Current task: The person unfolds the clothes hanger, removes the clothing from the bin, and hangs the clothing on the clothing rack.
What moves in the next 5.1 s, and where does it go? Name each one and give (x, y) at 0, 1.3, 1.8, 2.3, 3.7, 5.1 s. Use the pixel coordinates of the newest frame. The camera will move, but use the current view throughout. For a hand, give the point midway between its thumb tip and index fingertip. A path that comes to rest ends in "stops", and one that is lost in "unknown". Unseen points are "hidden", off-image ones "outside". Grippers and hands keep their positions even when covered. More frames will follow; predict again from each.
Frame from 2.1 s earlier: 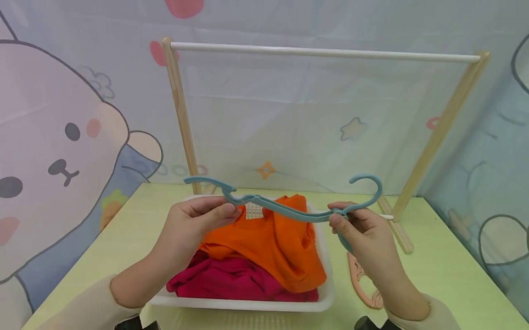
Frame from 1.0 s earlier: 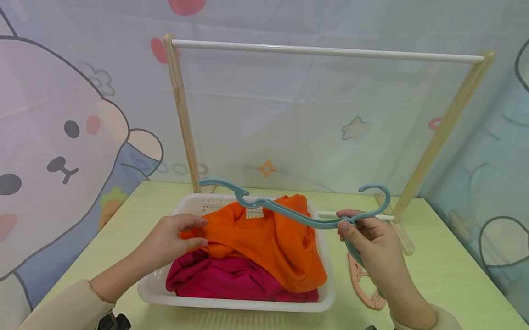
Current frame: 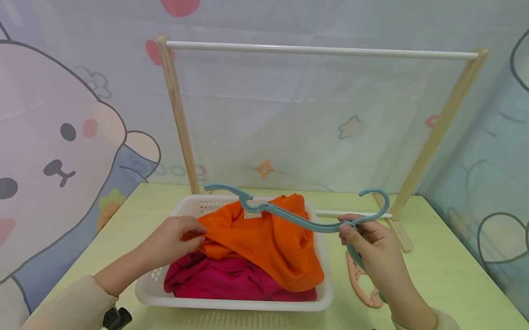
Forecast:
blue folding clothes hanger: (350, 224) (351, 222) (351, 222) (344, 225) (341, 222) (327, 221)
orange T-shirt: (266, 240) (255, 238) (255, 239) (259, 245) (259, 245) (265, 247)
left hand: (209, 234) (207, 186) (213, 190) (226, 204) (231, 212) (251, 213)
right hand: (332, 220) (333, 218) (334, 218) (327, 223) (325, 220) (311, 217)

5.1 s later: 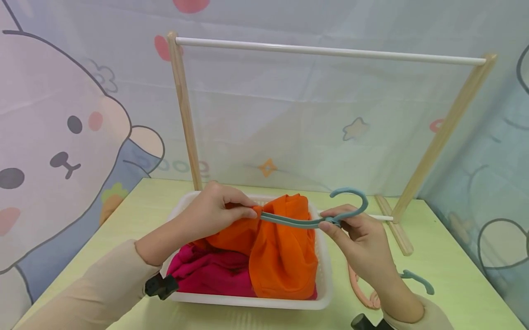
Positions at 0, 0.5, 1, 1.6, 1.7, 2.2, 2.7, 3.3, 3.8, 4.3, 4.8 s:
blue folding clothes hanger: (331, 221) (329, 222) (325, 222) (325, 219) (325, 219) (317, 218) (309, 216) (310, 213) (307, 205) (303, 174) (306, 151)
orange T-shirt: (269, 246) (269, 246) (271, 246) (271, 246) (271, 246) (269, 245) (269, 245) (270, 243) (271, 242) (262, 227) (262, 220)
left hand: (256, 211) (256, 207) (272, 219) (279, 221) (279, 222) (284, 225) (292, 222) (297, 216) (299, 213) (296, 183) (299, 159)
right hand: (316, 217) (313, 219) (308, 221) (308, 216) (308, 216) (301, 217) (295, 214) (294, 211) (294, 201) (292, 211) (293, 223)

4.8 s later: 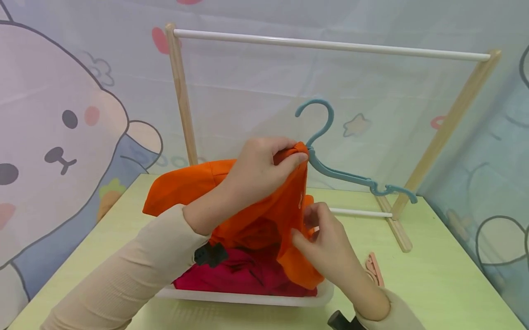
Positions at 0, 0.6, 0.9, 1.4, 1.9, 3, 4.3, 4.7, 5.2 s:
blue folding clothes hanger: (308, 148) (282, 133) (265, 135) (245, 151) (233, 166) (229, 170) (275, 177) (269, 174) (270, 176)
orange T-shirt: (263, 218) (256, 208) (250, 208) (247, 213) (241, 220) (242, 220) (257, 227) stops
left hand: (301, 156) (278, 143) (262, 143) (244, 160) (231, 174) (225, 178) (269, 183) stops
right hand: (294, 221) (311, 229) (324, 227) (331, 221) (339, 215) (352, 196) (299, 188) (293, 195) (294, 203)

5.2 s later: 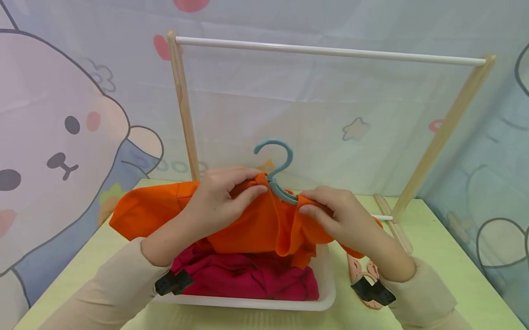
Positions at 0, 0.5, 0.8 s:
blue folding clothes hanger: (270, 180) (285, 171) hidden
left hand: (266, 185) (247, 189) unknown
right hand: (294, 206) (310, 201) unknown

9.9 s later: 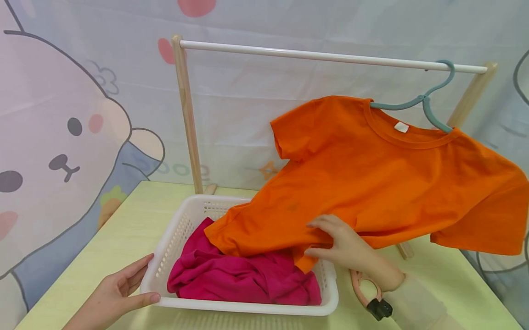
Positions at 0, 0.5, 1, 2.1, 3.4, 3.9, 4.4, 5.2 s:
orange T-shirt: (370, 183) (370, 183) (376, 179) (408, 176) (404, 185) stops
right hand: (301, 234) (302, 237) (315, 214) (375, 180) (367, 216) (345, 201) (315, 212) (314, 213)

